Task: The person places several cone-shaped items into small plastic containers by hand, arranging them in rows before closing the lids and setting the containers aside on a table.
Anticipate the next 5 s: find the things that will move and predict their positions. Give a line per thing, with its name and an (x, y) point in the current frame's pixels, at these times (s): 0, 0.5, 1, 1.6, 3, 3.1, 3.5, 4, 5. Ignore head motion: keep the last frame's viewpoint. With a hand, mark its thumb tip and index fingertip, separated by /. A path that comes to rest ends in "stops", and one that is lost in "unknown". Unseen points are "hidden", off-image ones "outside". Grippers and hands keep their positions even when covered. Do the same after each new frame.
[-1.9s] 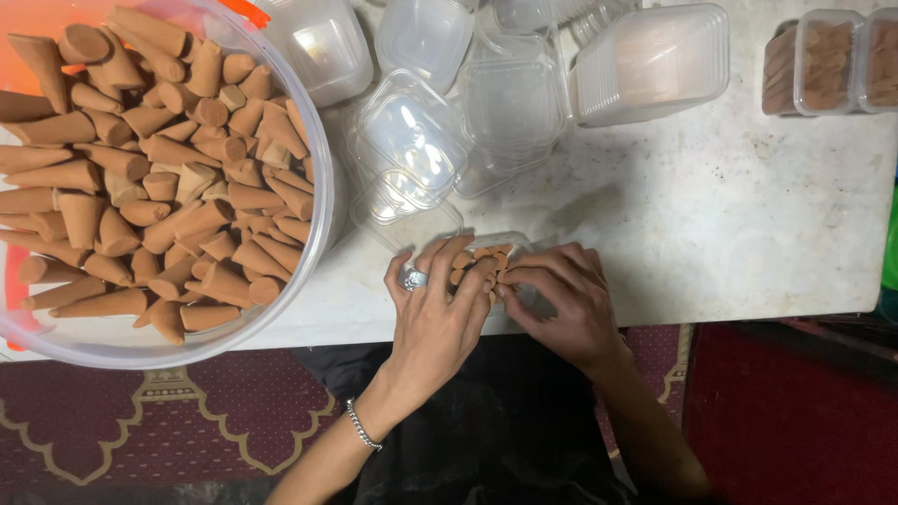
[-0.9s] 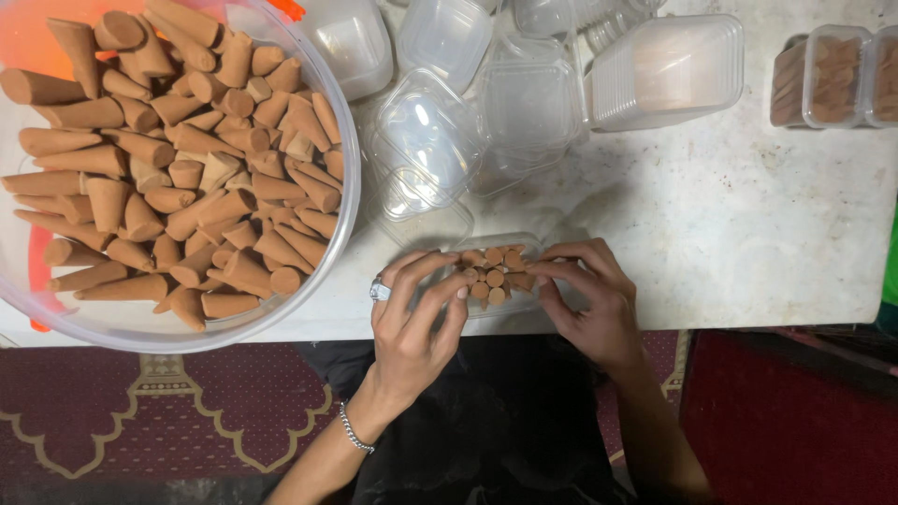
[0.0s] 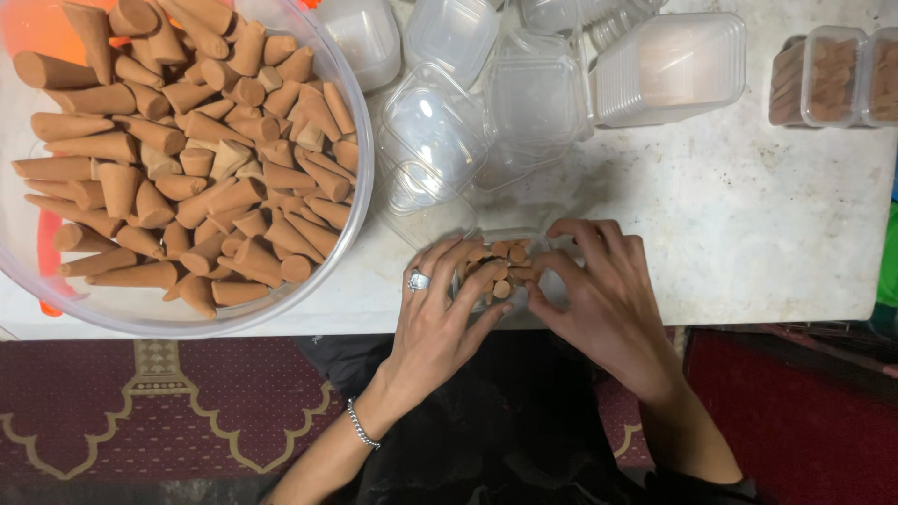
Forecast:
left hand: (503, 305)/(503, 267) (503, 304)/(502, 266) (504, 305)/(504, 268) (505, 303)/(504, 267) (504, 302)/(502, 264) (505, 301)/(503, 263) (506, 302)/(502, 263) (503, 312)/(502, 281) (50, 265)/(4, 237)
right hand: (530, 280)/(547, 283) (531, 285)/(529, 279) (509, 274)/(522, 274) (528, 280)/(537, 275) (519, 277)/(518, 275) (518, 276)/(517, 273) (516, 275)/(516, 272) (564, 262)/(542, 258) (255, 210)/(233, 231)

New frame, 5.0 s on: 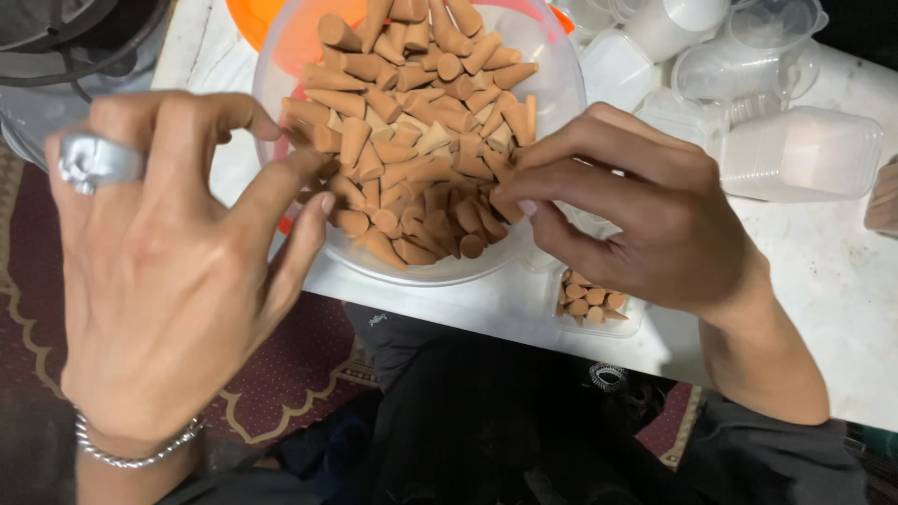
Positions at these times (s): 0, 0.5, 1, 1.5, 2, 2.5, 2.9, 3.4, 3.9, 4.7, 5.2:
brown incense cone: hidden hidden (452, 163) (487, 172) (585, 179) (592, 196) (617, 227) (673, 295) (650, 301) (626, 307) (628, 309)
brown incense cone: hidden hidden hidden hidden hidden hidden (416, 150) (655, 308) (685, 324) (656, 277) (649, 275)
left hand: (322, 187)/(297, 154) (331, 204)/(271, 202) (273, 180)/(253, 204) (462, 185)/(461, 198) (390, 171)/(375, 181) (388, 162)/(365, 165) (393, 158)/(394, 124) (635, 319)/(601, 290) (672, 335)/(656, 314) (648, 286)/(637, 268) (644, 285)/(627, 268)
right hand: (521, 183)/(506, 196) (444, 160)/(427, 162) (451, 143)/(442, 147) (487, 189)/(503, 150) (589, 190)/(641, 162) (597, 204)/(638, 180) (621, 244)/(666, 218) (669, 320)/(712, 308) (639, 331)/(652, 320) (618, 325)/(625, 313) (639, 319)/(646, 302)

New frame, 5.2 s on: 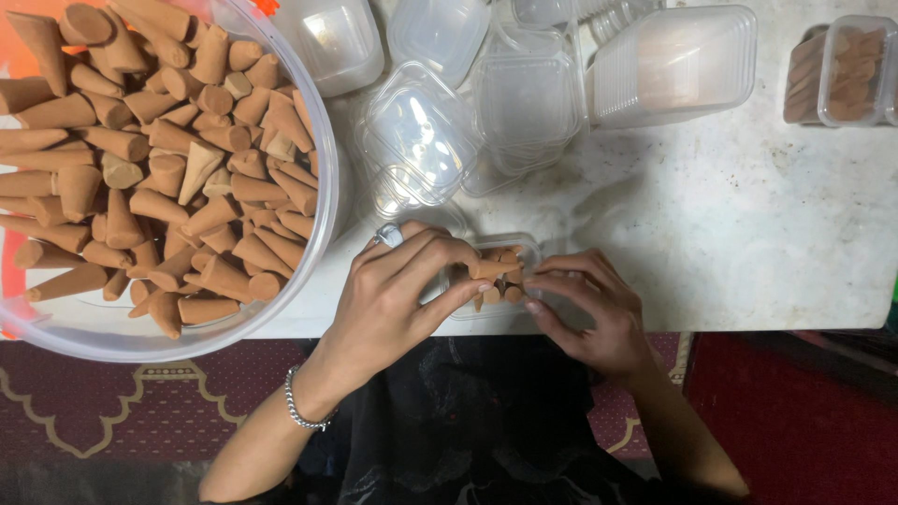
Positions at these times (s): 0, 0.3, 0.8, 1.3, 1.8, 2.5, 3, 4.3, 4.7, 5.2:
brown incense cone: (491, 268) (510, 271) hidden hidden hidden hidden hidden hidden hidden hidden
left hand: (487, 281)/(467, 265) (528, 285)/(505, 275) (524, 325)/(529, 280) (508, 317)/(513, 286) (504, 319)/(512, 283) (462, 319)/(467, 307) (445, 312)/(446, 303) (98, 350)/(50, 318) (76, 209)/(85, 246) (92, 218)/(113, 223)
right hand: (527, 300)/(528, 282) (514, 280)/(520, 268) (539, 265)/(549, 245) (532, 264)/(530, 257) (536, 265)/(524, 260) (552, 292)/(530, 296) (535, 291)/(533, 289) (271, 219)/(278, 219) (211, 203)/(221, 202) (262, 196)/(259, 196)

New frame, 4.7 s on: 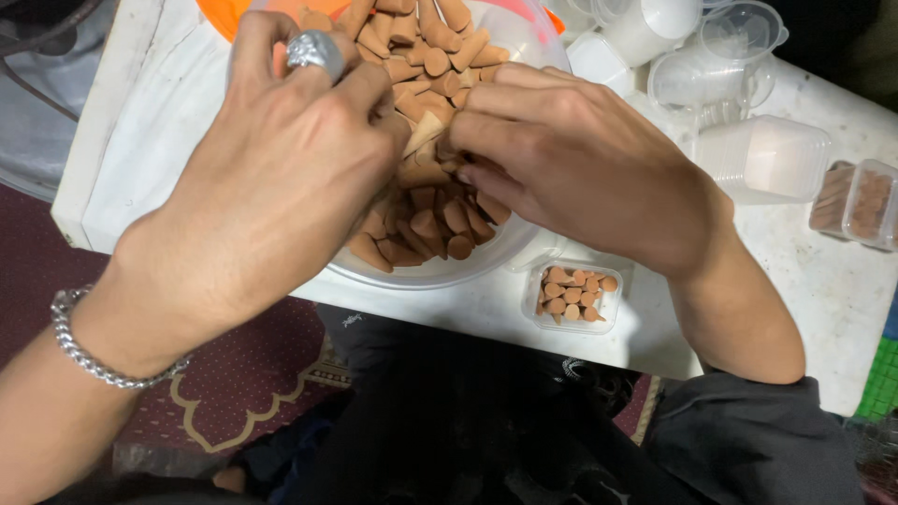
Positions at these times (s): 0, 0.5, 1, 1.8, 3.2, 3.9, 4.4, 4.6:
brown incense cone: hidden hidden (442, 201) (652, 323) hidden hidden hidden hidden
brown incense cone: hidden hidden (613, 222) (633, 304) (656, 308) (630, 314) (612, 315) (613, 319)
left hand: (345, 137)/(346, 171) (349, 148)/(363, 158) (460, 204)/(436, 191) (656, 344)/(646, 312) (618, 349)/(628, 322) (606, 333)/(611, 327) (594, 321)/(599, 309) (576, 308)/(586, 295)
right hand: (469, 163)/(492, 164) (482, 170)/(488, 169) (593, 240)/(623, 218) (628, 314)/(638, 310) (648, 317)/(660, 294) (626, 323)/(626, 319) (613, 325)/(612, 319) (617, 325)/(615, 323)

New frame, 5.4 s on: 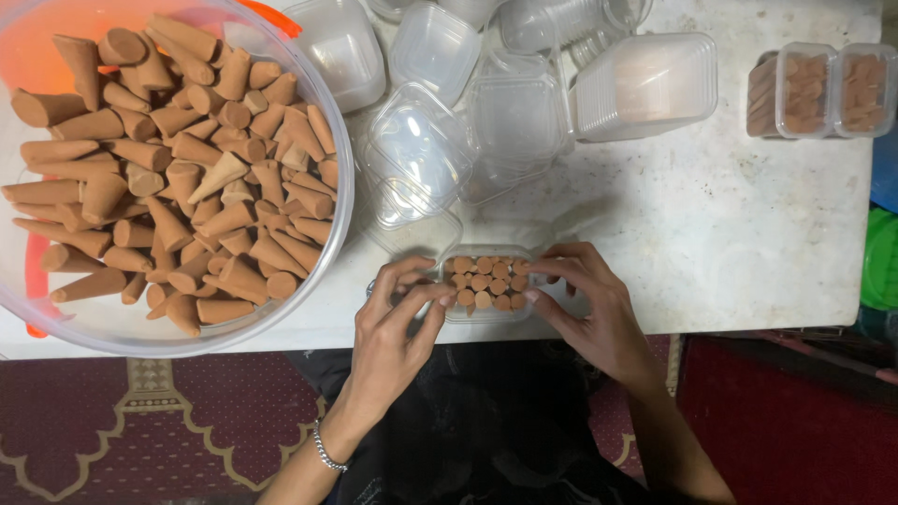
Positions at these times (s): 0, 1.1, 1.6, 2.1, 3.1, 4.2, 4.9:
small clear plastic container of cones: (488, 282) (505, 265) (499, 273) (516, 278) (517, 275) (520, 270) (510, 269)
left hand: (443, 298)/(453, 292) (458, 300)/(419, 267) (422, 277)/(377, 239) (519, 328)/(463, 228) (503, 321)/(477, 298) (503, 306)/(495, 278) (496, 304)/(471, 238)
right hand: (530, 290)/(523, 267) (508, 322)/(534, 221) (505, 324)/(525, 232) (519, 316)/(534, 229) (515, 311)/(540, 267) (532, 305)/(531, 267) (490, 292)/(498, 296)

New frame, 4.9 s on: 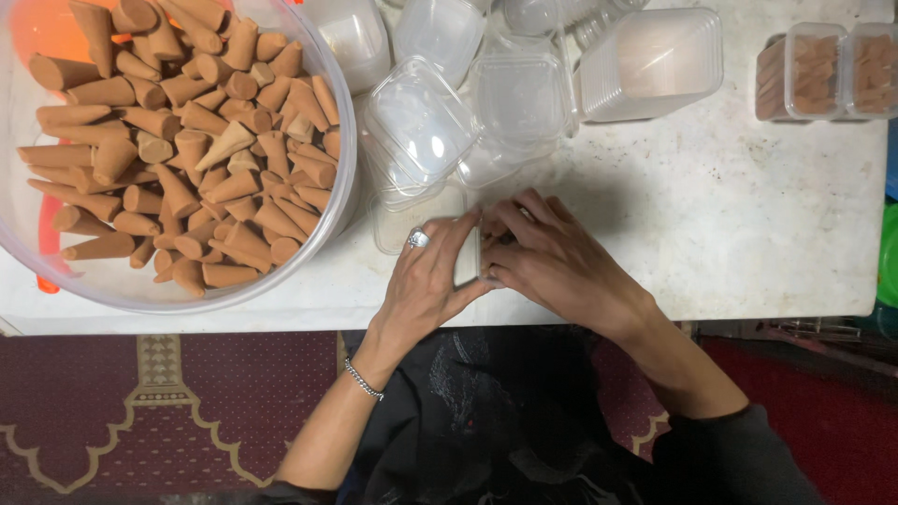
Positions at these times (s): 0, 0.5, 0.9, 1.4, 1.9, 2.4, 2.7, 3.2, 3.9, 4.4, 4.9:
left hand: (502, 282)/(477, 214) (500, 273)/(478, 207) (501, 281)/(478, 208) (501, 280)/(481, 205) (498, 277)/(480, 203) (506, 285)/(485, 204) (510, 284)/(495, 212) (506, 290)/(494, 251) (517, 300)/(499, 233) (484, 255)/(492, 248) (489, 256)/(495, 248)
right hand: (495, 268)/(504, 272) (494, 249)/(508, 265) (492, 262)/(511, 268) (482, 267)/(497, 266) (484, 253)/(506, 263) (496, 243)/(496, 245) (512, 242)/(502, 234) (513, 246)/(509, 246) (511, 255)/(507, 242) stops

